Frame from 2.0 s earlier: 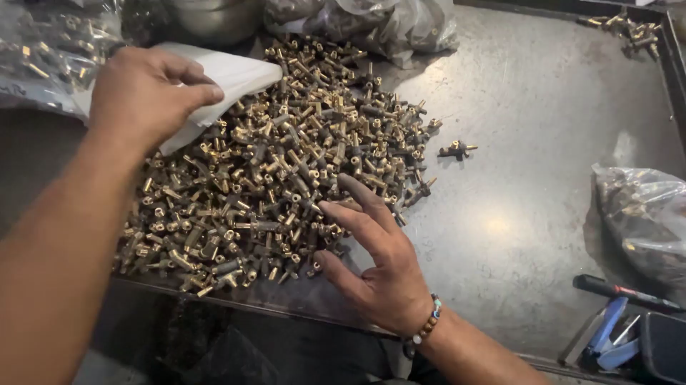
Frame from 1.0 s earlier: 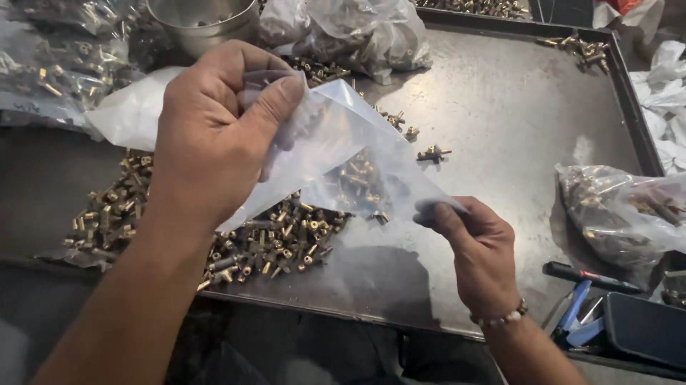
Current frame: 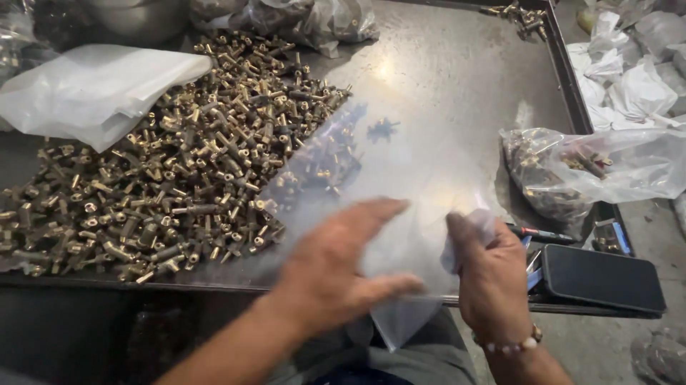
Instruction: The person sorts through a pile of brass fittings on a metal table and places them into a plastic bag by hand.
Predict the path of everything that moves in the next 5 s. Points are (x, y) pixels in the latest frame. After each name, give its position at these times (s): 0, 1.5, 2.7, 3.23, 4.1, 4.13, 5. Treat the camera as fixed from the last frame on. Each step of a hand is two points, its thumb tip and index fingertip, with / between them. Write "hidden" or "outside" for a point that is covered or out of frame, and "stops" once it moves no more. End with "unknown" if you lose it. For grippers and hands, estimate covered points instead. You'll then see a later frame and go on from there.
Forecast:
clear plastic bag: (375, 203) (415, 225) (488, 234) (493, 241) (482, 239) (483, 240) (486, 235)
handful of brass fittings: hidden hidden hidden hidden (364, 276) (369, 276) (393, 258)
left hand: (417, 278)/(400, 203) (364, 204)/(366, 187) (301, 201)/(321, 184) (308, 204)/(321, 166) (331, 257)/(328, 219) (334, 256)/(334, 220) (322, 182)/(329, 166)
right hand: (463, 217)/(460, 233) (405, 239)/(420, 235) (437, 243)/(443, 224) (438, 243)/(443, 219) (450, 244)/(454, 211) stops

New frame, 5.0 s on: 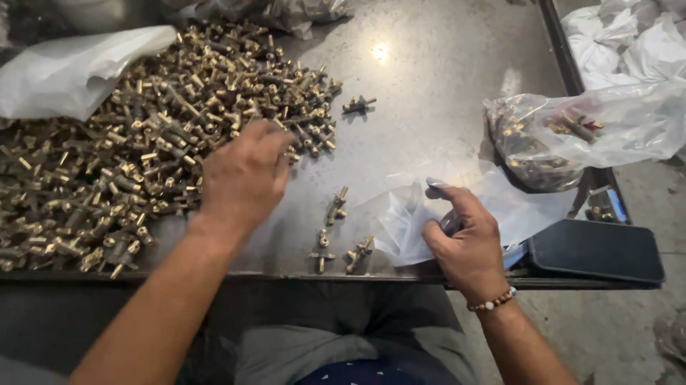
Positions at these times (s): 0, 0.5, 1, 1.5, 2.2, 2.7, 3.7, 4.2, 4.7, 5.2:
clear plastic bag: (466, 212) (468, 212) (469, 210) (466, 207) (465, 209) (474, 204) (443, 193) (429, 192) (419, 197) (430, 198)
handful of brass fittings: (341, 237) (341, 237) (341, 237) (334, 230) (338, 240) (338, 244) (337, 238) (332, 174) (394, 202) (392, 211)
left hand: (291, 164)/(298, 147) (280, 186)/(292, 163) (273, 196)/(276, 166) (311, 207)/(322, 182) (298, 238)/(308, 213) (328, 244)/(322, 219) (350, 244)/(352, 217) (360, 168)/(361, 146) (379, 188)/(382, 150) (365, 198)/(355, 194)
right hand: (430, 223)/(432, 186) (427, 225)/(430, 188) (431, 222)/(434, 187) (430, 220)/(434, 186) (429, 221)/(433, 183) (428, 219)/(429, 187) (424, 208)/(411, 158) (404, 207)/(385, 156) (402, 206)/(386, 172) (410, 213)/(398, 160)

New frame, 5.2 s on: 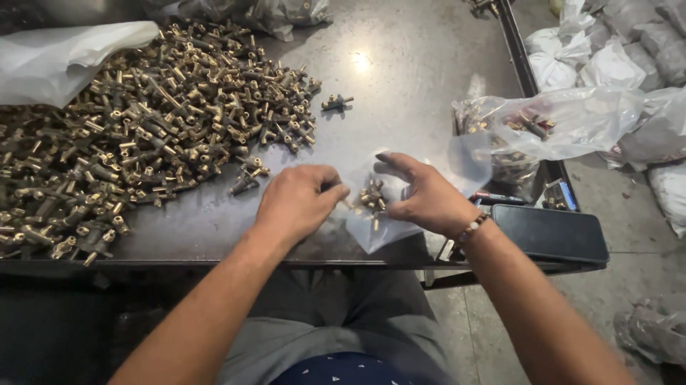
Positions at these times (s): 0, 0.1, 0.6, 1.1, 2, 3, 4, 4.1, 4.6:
clear plastic bag: (407, 192) (409, 183) (445, 161) (408, 202) (430, 180) (423, 185) (427, 174) (432, 175) (425, 176)
handful of brass fittings: (372, 199) (384, 197) (455, 189) (456, 179) (457, 163) (454, 172) (453, 169) (453, 170) (442, 173)
handful of brass fittings: hidden hidden hidden hidden hidden hidden hidden (330, 171) (320, 181)
left hand: (346, 192)/(337, 188) (349, 174)/(340, 172) (362, 124)/(355, 138) (272, 189)/(254, 158) (382, 226)/(395, 203) (316, 194)/(319, 171) (308, 157)/(329, 130) (317, 187)/(343, 140) (269, 194)/(271, 162)
right hand: (389, 207)/(378, 156) (406, 201)/(389, 145) (473, 59)/(461, 21) (412, 199)/(449, 181) (395, 219)/(387, 164) (399, 233)/(380, 212) (423, 197)/(435, 169) (426, 197)/(436, 166) (420, 195)/(435, 165)

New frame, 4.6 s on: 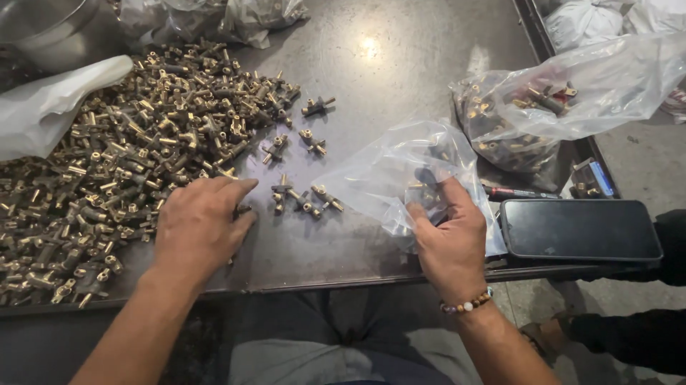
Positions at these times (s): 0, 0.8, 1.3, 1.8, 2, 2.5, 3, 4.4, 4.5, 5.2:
clear plastic bag: (413, 180) (413, 180) (408, 181) (407, 181) (406, 182) (404, 181) (387, 172) (387, 191) (382, 188) (394, 197)
handful of brass fittings: (300, 199) (300, 199) (291, 206) (288, 205) (289, 206) (333, 199) (344, 212) (370, 193) (368, 190) (366, 199)
handful of brass fittings: hidden hidden hidden hidden hidden (204, 238) (204, 238) (204, 238) (209, 239) (249, 242)
left hand: (253, 217)/(251, 184) (255, 178)/(253, 167) (268, 202)/(256, 186) (271, 215)/(253, 179) (275, 212)/(258, 183) (346, 226)/(329, 180) (359, 236)/(353, 196) (349, 180)/(352, 161) (298, 170)/(303, 153) (250, 268)/(246, 218)
right hand: (409, 202)/(423, 166) (409, 204)/(423, 167) (408, 206)/(420, 168) (404, 206)/(417, 171) (405, 205)/(417, 170) (400, 204)/(414, 169) (396, 200)/(408, 141) (383, 207)/(405, 140) (389, 209)/(406, 138) (386, 229)/(408, 169)

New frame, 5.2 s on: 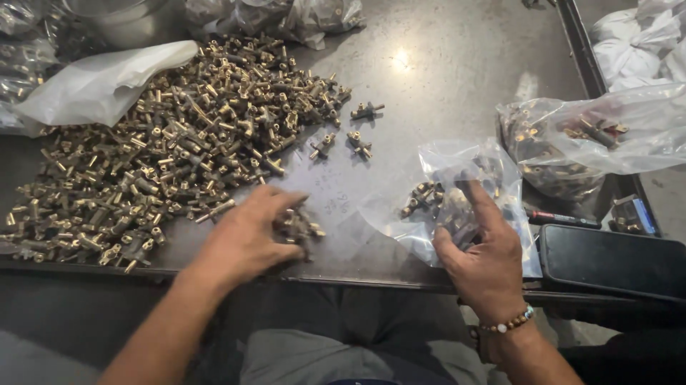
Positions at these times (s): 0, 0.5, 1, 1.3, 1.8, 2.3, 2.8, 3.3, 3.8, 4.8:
clear plastic bag: (450, 201) (451, 197) (451, 197) (452, 196) (453, 196) (451, 196) (450, 197) (448, 197) (433, 193) (450, 198)
handful of brass fittings: (297, 228) (345, 235) (345, 235) (345, 235) (345, 235) (351, 232) (341, 230) (357, 232) (322, 181) (434, 192)
brass fitting: (367, 111) (367, 111) (367, 111) (367, 111) (367, 111) (367, 111) (367, 111) (367, 111) (367, 111) (375, 127)
brass fitting: (323, 147) (323, 147) (322, 151) (316, 197) (323, 212) hidden hidden hidden hidden hidden
left hand: (297, 252)/(297, 203) (285, 223)/(287, 192) (323, 163)/(325, 146) (315, 210)/(318, 183) (320, 233)/(322, 194) (367, 270)/(365, 202) (336, 261)/(326, 172) (370, 255)/(361, 225) (352, 185)/(332, 170) (374, 153)/(370, 129)
right hand: (438, 231)/(467, 175) (440, 226)/(474, 172) (443, 222)/(476, 168) (443, 222)/(475, 171) (445, 223)/(476, 170) (446, 222)/(479, 168) (446, 224)/(481, 170) (446, 218)/(479, 161) (436, 214)/(467, 151) (447, 217)/(483, 166)

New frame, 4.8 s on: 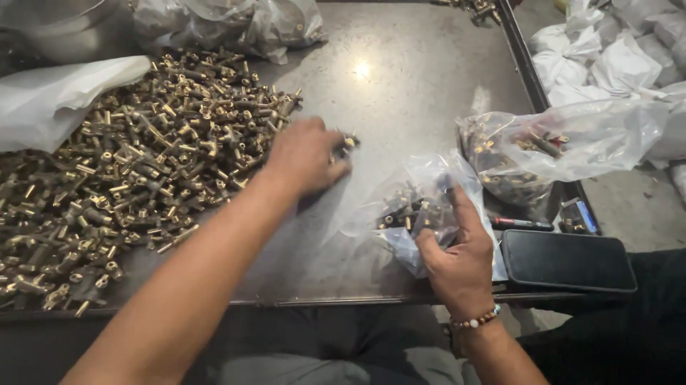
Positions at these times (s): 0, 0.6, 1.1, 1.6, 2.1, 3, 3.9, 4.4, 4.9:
clear plastic bag: (423, 212) (420, 213) (417, 212) (422, 210) (417, 209) (408, 212) (438, 215) (442, 190) (426, 206)
brass fitting: (345, 142) (360, 172) (360, 172) (360, 172) hidden hidden hidden hidden hidden
handful of brass fittings: (322, 166) (326, 238) (332, 249) (343, 248) (357, 238) (348, 233) (419, 204) (428, 175) (411, 212)
left hand: (347, 168)/(341, 145) (291, 207)/(306, 173) (314, 266)/(328, 223) (332, 275)/(347, 200) (365, 273)/(371, 188) (356, 249)/(352, 222) (417, 209)/(425, 172) (345, 166)/(339, 156) (310, 190)/(309, 168)
right hand: (422, 230)/(452, 180) (424, 229)/(450, 177) (425, 228)/(451, 176) (428, 228)/(454, 174) (434, 225)/(465, 175) (418, 238)/(419, 172) (443, 236)/(454, 167) (465, 176)/(505, 87) (439, 228)/(469, 181)

